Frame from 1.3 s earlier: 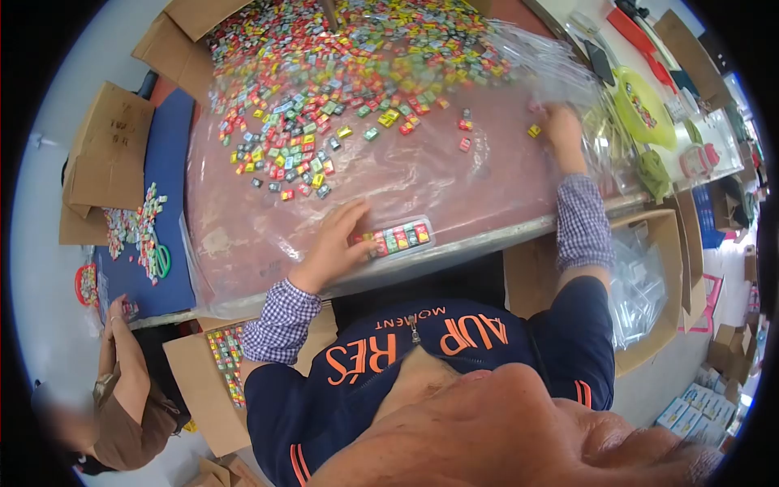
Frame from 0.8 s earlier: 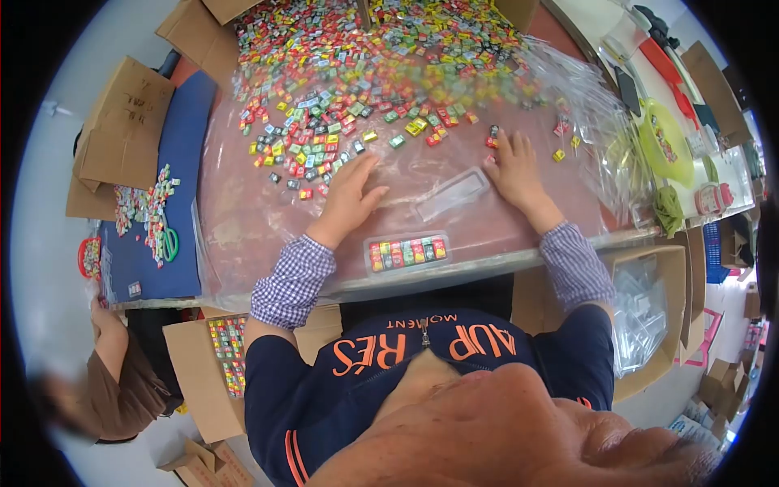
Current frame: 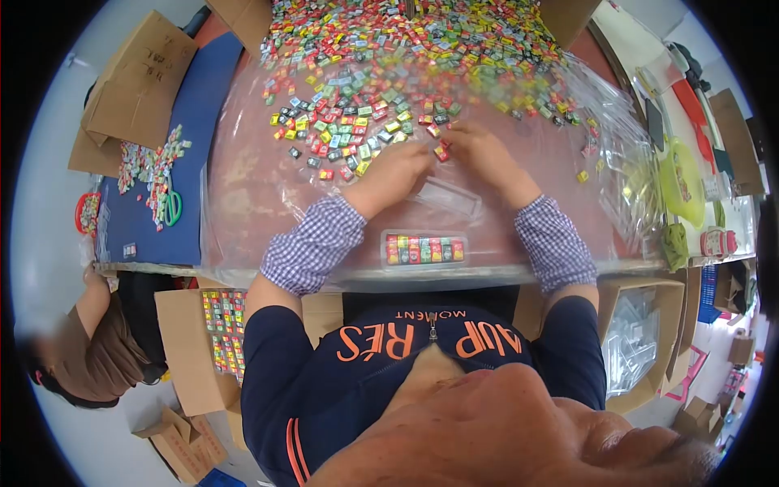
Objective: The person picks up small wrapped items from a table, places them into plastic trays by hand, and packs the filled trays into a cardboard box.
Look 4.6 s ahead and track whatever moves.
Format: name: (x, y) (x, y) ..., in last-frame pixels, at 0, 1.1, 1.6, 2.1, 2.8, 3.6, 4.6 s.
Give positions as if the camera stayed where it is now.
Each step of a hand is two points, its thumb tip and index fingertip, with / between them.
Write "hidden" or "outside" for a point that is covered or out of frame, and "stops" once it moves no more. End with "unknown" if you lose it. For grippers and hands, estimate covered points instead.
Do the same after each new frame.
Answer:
red wrapped candy: (442, 152) (476, 188) (476, 188) (476, 188) (476, 188) (476, 188) (470, 182)
green wrapped candy: hidden hidden (403, 131) (414, 156) (430, 195) hidden hidden
left hand: (425, 174)/(434, 163) (404, 173)/(417, 160) (401, 158)/(405, 150) (421, 202)/(435, 195) (435, 159)/(445, 147) (426, 208)/(438, 188) (437, 203)/(443, 171)
right hand: (452, 146)/(447, 135) (473, 140)/(477, 140) (443, 120)/(442, 116) (454, 186)/(456, 180) (460, 153)/(459, 142) (511, 117)/(511, 110) (537, 153)/(543, 143)

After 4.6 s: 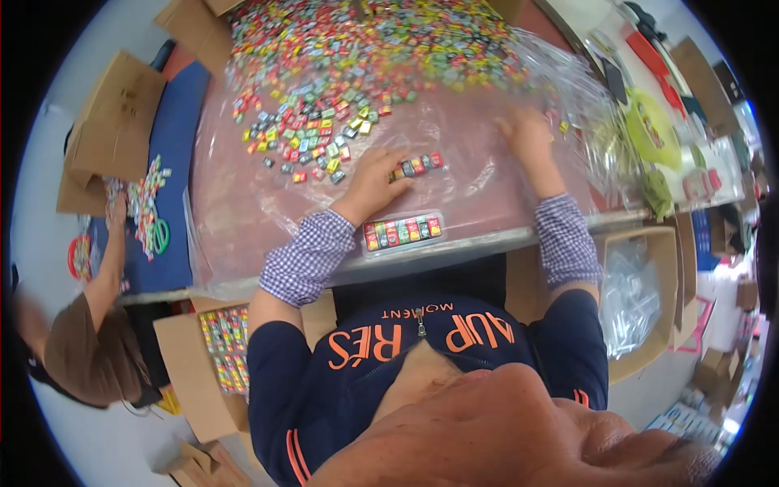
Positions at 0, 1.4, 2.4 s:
clear plastic tray: (414, 167) (402, 224) (402, 224)
left hand: (409, 186)/(409, 154) (370, 183)/(378, 179) (361, 120)/(360, 116)
right hand: (498, 123)/(502, 112) (415, 177)/(405, 167) (411, 130)/(411, 124)

